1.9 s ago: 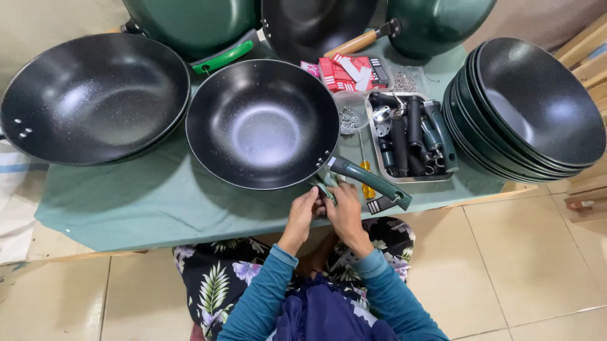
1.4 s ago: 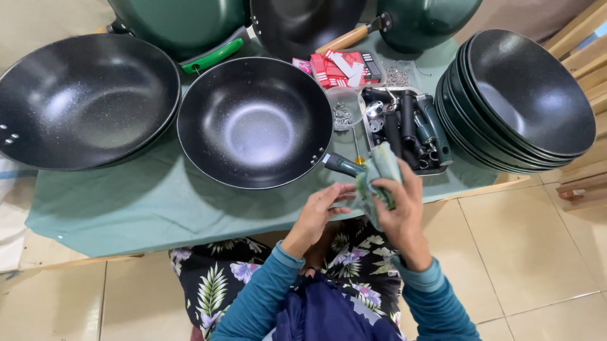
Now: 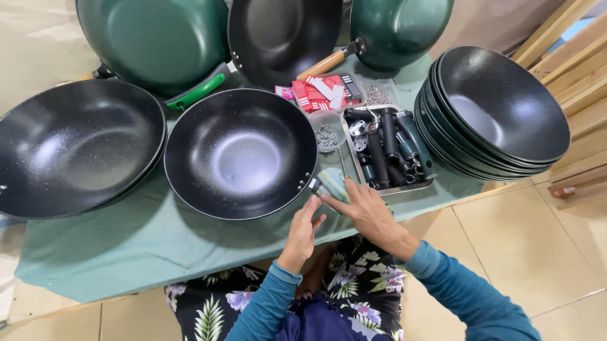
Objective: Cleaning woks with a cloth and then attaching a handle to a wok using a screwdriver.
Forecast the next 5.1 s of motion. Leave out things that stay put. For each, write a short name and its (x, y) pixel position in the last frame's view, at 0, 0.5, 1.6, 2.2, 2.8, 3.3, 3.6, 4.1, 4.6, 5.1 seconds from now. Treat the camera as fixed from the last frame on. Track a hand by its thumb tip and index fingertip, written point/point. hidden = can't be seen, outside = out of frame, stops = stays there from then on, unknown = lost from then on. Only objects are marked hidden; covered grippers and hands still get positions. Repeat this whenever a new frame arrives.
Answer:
black wok with dark green exterior and handle: (241, 154) (242, 154) (243, 154) (243, 154) (241, 153) (243, 153) (240, 155) (244, 156) (250, 162) (251, 164)
green patterned cloth: (335, 186) (324, 182) (363, 206) (331, 187) (339, 209) (350, 237) (352, 235) (233, 193) (263, 196) (233, 206)
left hand: (316, 197)/(322, 194) (311, 197)/(314, 191) (309, 199)/(312, 192) (308, 198)/(310, 191) (311, 203)/(306, 192) (318, 208)/(318, 212) (300, 220)/(297, 230) (244, 251)/(255, 240) (177, 259)/(191, 248) (197, 219)/(175, 208)
right hand: (346, 200)/(323, 194) (342, 201)/(319, 199) (364, 220)/(339, 204) (345, 208)/(319, 197) (330, 209)/(317, 188) (341, 244)/(321, 225) (347, 236)/(324, 223) (241, 206)/(231, 192) (276, 208)/(264, 210) (238, 223)/(233, 221)

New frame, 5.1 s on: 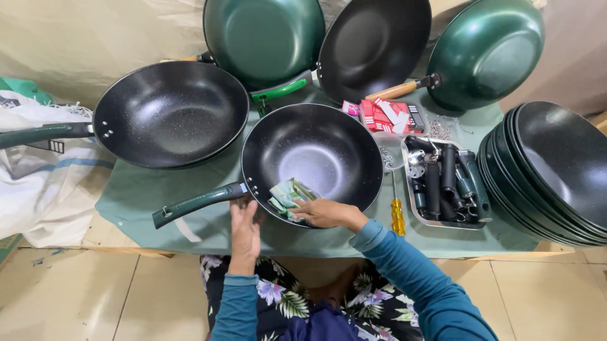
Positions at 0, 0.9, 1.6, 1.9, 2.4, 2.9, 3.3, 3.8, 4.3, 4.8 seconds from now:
black wok with dark green exterior and handle: (312, 166) (317, 178) (322, 177) stops
green patterned cloth: (290, 199) (307, 194) (272, 154) (334, 132) (344, 140) (315, 161) (307, 200) (328, 204) (335, 207) (259, 164)
left hand: (255, 203)/(237, 188) (267, 208)/(254, 182) (271, 209)/(254, 181) (271, 210)/(255, 180) (267, 209)/(253, 181) (268, 209)/(256, 184) (267, 206)/(270, 223) (332, 192)/(326, 180) (362, 224)/(360, 211) (278, 192)/(278, 183)
right hand: (292, 215)/(284, 213) (315, 213)/(306, 204) (281, 175)/(263, 156) (329, 152)/(328, 144) (348, 157)/(345, 155) (308, 187)/(308, 164) (323, 228)/(302, 214) (319, 221)/(319, 211) (388, 187)/(389, 168) (389, 190)/(384, 172)

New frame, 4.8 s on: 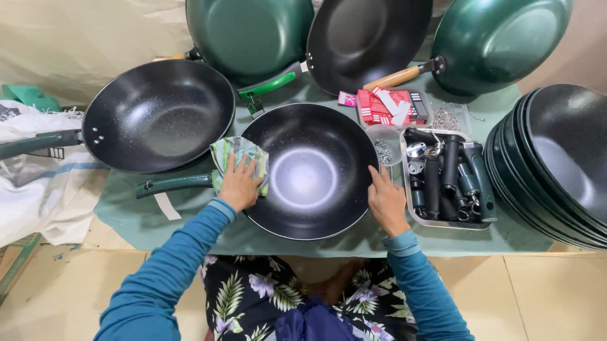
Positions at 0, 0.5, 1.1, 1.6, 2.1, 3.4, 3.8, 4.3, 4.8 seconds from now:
green patterned cloth: (239, 161) (267, 177) (346, 178) (285, 143) (285, 146) (280, 179) (288, 207) (301, 197) (321, 156)
left hand: (258, 190)/(261, 179) (284, 199)/(289, 183) (365, 201)/(372, 182) (318, 163)/(308, 143) (312, 169)/(309, 154) (300, 203)/(303, 183) (312, 229)/(310, 217) (321, 226)/(326, 212) (338, 177)/(345, 160)
right hand: (375, 185)/(369, 166) (377, 185)/(382, 159) (376, 183)/(380, 166) stops

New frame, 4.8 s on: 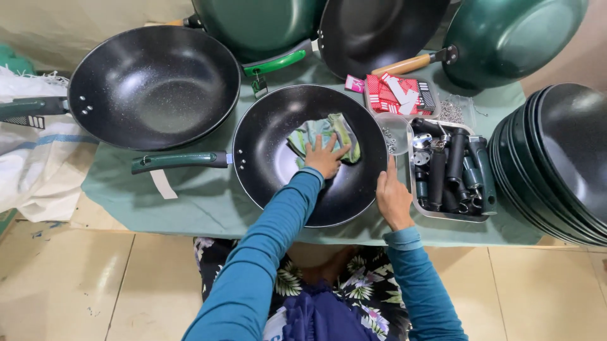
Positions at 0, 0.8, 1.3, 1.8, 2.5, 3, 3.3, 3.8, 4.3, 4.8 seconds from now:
black wok with dark green exterior and handle: (310, 155) (309, 156) (309, 155) (309, 155) (306, 157) (302, 155) (303, 156) (304, 122) (293, 84) (307, 154)
green patterned cloth: (324, 139) (352, 143) (334, 189) (334, 145) (219, 132) (319, 82) (344, 106) (364, 73) (371, 63) (398, 154)
left hand: (341, 162)/(348, 145) (377, 149)/(363, 123) (349, 165)/(346, 153) (203, 173)/(212, 169) (199, 153)/(206, 151) (198, 165)/(203, 159) (200, 164)/(204, 158) (201, 151)/(214, 158) (174, 122)/(194, 125) (194, 169)/(198, 156)
right hand: (383, 173)/(390, 155) (383, 172)/(390, 155) (343, 170)/(341, 147) (319, 170)/(321, 149) (228, 157)/(209, 146) (311, 89)/(307, 82) (348, 105)/(345, 94) (374, 74)/(372, 63) (375, 68)/(381, 65) (391, 169)/(393, 175)

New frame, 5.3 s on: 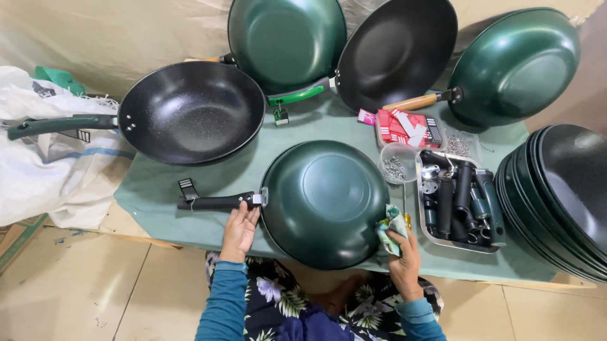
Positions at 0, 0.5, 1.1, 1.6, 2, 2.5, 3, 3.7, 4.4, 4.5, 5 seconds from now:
green patterned cloth: (392, 229) (357, 196) (314, 195) (289, 193) (242, 176) (236, 180) (225, 179) (236, 182) (231, 179) (217, 177) (232, 182)
left hand: (244, 203)/(245, 202) (244, 197)/(252, 203) (304, 200)/(305, 191) (306, 196)/(299, 187) (238, 195)/(233, 168) (237, 191)/(230, 178) (230, 188)/(223, 178) (237, 192)/(231, 183) (233, 187)/(226, 179) (217, 183)/(213, 184) (234, 191)/(229, 182)
right hand: (387, 244)/(389, 232) (354, 196)/(375, 171) (331, 176)/(334, 163) (326, 185)/(312, 158) (323, 172)/(327, 157) stops

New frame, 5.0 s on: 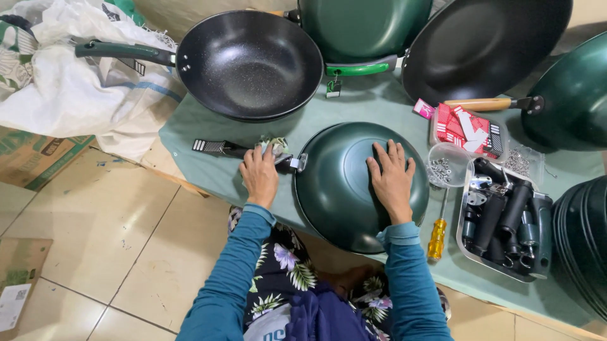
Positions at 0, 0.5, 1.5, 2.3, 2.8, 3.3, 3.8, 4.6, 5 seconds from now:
green patterned cloth: (272, 148) (272, 146) (329, 177) (343, 155) (360, 127) (371, 178) (366, 134) (353, 130) (353, 209)
left hand: (272, 157)/(269, 147) (270, 156)/(267, 147) (327, 200)/(326, 180) (347, 174)/(347, 157) (364, 132)/(360, 125) (381, 200)/(387, 183) (376, 145)/(376, 131) (353, 141)/(349, 130) (357, 235)/(367, 218)
right hand: (369, 158)/(375, 145) (370, 158)/(375, 145) (370, 159)/(376, 145) (373, 158)/(377, 144) (383, 161)/(388, 139) (416, 159)/(419, 146) (424, 157)/(421, 146) (432, 159)/(422, 149) (426, 156)/(416, 147)

